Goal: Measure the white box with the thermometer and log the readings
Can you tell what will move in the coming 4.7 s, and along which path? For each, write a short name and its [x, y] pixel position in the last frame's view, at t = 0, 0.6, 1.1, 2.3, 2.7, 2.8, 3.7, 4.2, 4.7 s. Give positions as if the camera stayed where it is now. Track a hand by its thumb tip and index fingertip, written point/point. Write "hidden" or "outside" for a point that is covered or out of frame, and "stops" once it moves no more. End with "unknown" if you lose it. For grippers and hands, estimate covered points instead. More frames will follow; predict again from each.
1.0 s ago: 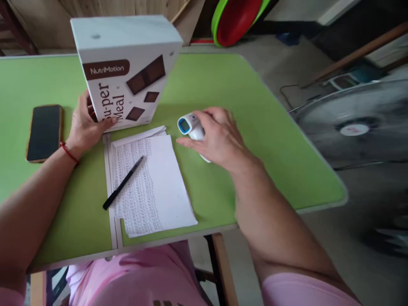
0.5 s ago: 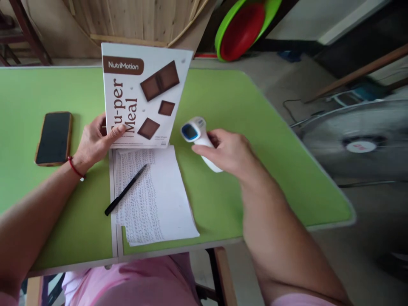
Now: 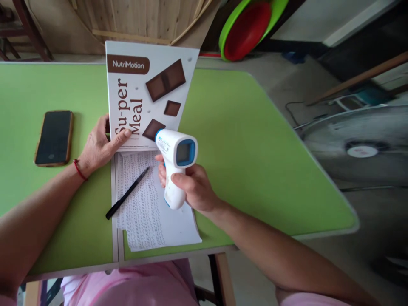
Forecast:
white NutriMotion Su-per Meal box: [148, 97] [149, 99] [148, 98] [129, 88] [137, 88] [137, 89] [144, 89] stops
white and blue infrared thermometer: [175, 162] [167, 160] [168, 159] [190, 156] [192, 152] [193, 150] [197, 148] stops
black pen: [127, 193] [127, 193] [127, 193] [127, 193] [127, 193] [127, 193] [142, 178] [190, 195] [221, 162]
left hand: [131, 132]/[122, 122] [135, 139]/[123, 123] [135, 140]/[123, 122] [122, 130]/[111, 111] [118, 130]/[104, 114] [117, 131]/[103, 123] [125, 188]/[123, 199] [174, 200]/[164, 198] [164, 216]/[157, 183]
right hand: [168, 177]/[161, 170] [158, 173]/[157, 169] [158, 173]/[163, 175] [170, 172]/[182, 169] [174, 167]/[184, 167] [176, 164]/[185, 163] [189, 156]/[203, 152] [173, 172]/[166, 171] [173, 163]/[175, 161]

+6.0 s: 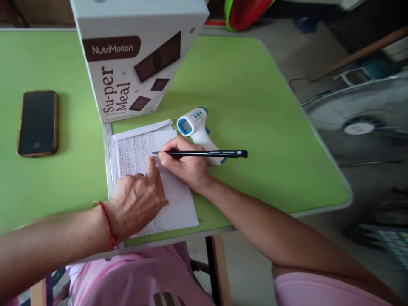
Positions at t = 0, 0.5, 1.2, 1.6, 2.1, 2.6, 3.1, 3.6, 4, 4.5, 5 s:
black pen: [201, 153] [202, 152] [203, 153] [203, 153] [208, 151] [208, 151] [206, 150] [206, 150] [217, 153] [172, 167] [165, 165]
left hand: [163, 198]/[154, 170] [163, 200]/[153, 170] [162, 201]/[153, 170] [162, 201]/[153, 170] [162, 201]/[153, 171] [162, 201]/[153, 171] [161, 200]/[153, 172] [162, 200]/[153, 171] [162, 200]/[153, 172] [138, 127]/[120, 133] [116, 122]/[98, 86]
right hand: [161, 152]/[164, 156] [162, 151]/[166, 156] [162, 151]/[167, 156] [162, 151]/[168, 156] [166, 150]/[171, 155] [166, 151]/[171, 156] [165, 150]/[170, 155] [165, 150]/[170, 154] [172, 142]/[171, 143] [171, 145]/[158, 144] [181, 144]/[198, 125]

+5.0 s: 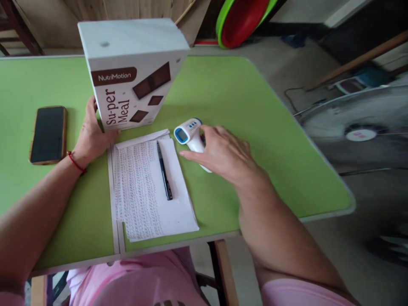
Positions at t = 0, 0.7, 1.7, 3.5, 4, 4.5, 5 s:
white NutriMotion Su-per Meal box: [132, 82] [150, 87] [147, 85] hidden [131, 77] [135, 78] [135, 78]
white and blue infrared thermometer: [193, 138] [218, 125] [169, 146] [189, 140] [202, 130] [194, 131] [185, 140]
left hand: [120, 131]/[104, 101] [133, 128]/[123, 124] [129, 127]/[116, 135] unknown
right hand: [181, 152]/[196, 134] [199, 147]/[199, 136] [162, 159]/[155, 153] [171, 161]/[178, 151] [183, 146]/[193, 140] [182, 146]/[189, 140] [179, 151]/[188, 148]

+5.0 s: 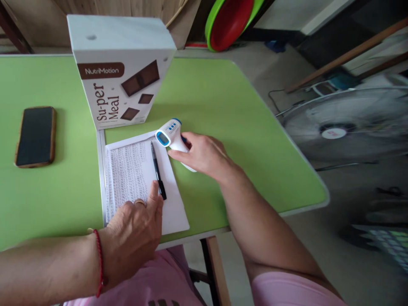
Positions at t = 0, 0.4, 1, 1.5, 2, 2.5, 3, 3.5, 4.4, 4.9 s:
black pen: [158, 171] [159, 175] [174, 161] [195, 158] [189, 161] [185, 159] [184, 159] [185, 159] [188, 157] [188, 157]
left hand: [154, 246]/[159, 198] [161, 244]/[155, 200] [151, 221]/[155, 189] [169, 214]/[152, 178] [159, 214]/[149, 172] stops
right hand: [170, 152]/[179, 148] [156, 159]/[159, 156] [167, 159]/[167, 141] [162, 153]/[156, 152] [156, 157]/[159, 161] [154, 156]/[158, 162] [154, 157]/[158, 162] [155, 156]/[159, 161] stops

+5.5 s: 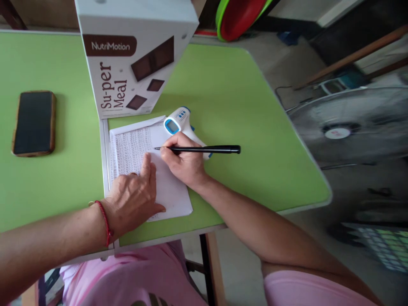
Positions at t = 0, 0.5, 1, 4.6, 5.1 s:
black pen: [198, 149] [199, 148] [197, 148] [177, 168] [177, 168]
left hand: [160, 207]/[152, 165] [160, 208]/[152, 164] [161, 208]/[152, 164] [204, 296]/[191, 251] outside
right hand: [163, 147]/[167, 152] [164, 146]/[167, 153] [162, 146]/[166, 153] [128, 233]/[99, 252] [108, 283]/[66, 259]

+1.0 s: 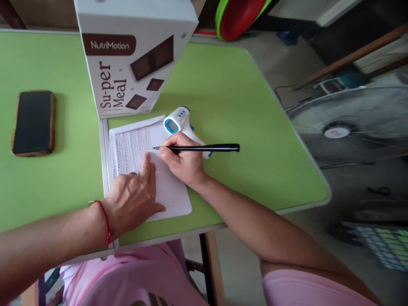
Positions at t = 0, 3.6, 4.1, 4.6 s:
black pen: [197, 148] [177, 168] stops
left hand: [160, 208]/[152, 164] [204, 295]/[191, 251] outside unknown
right hand: [162, 146]/[166, 153] [128, 232]/[99, 251] [108, 283]/[66, 259] unknown

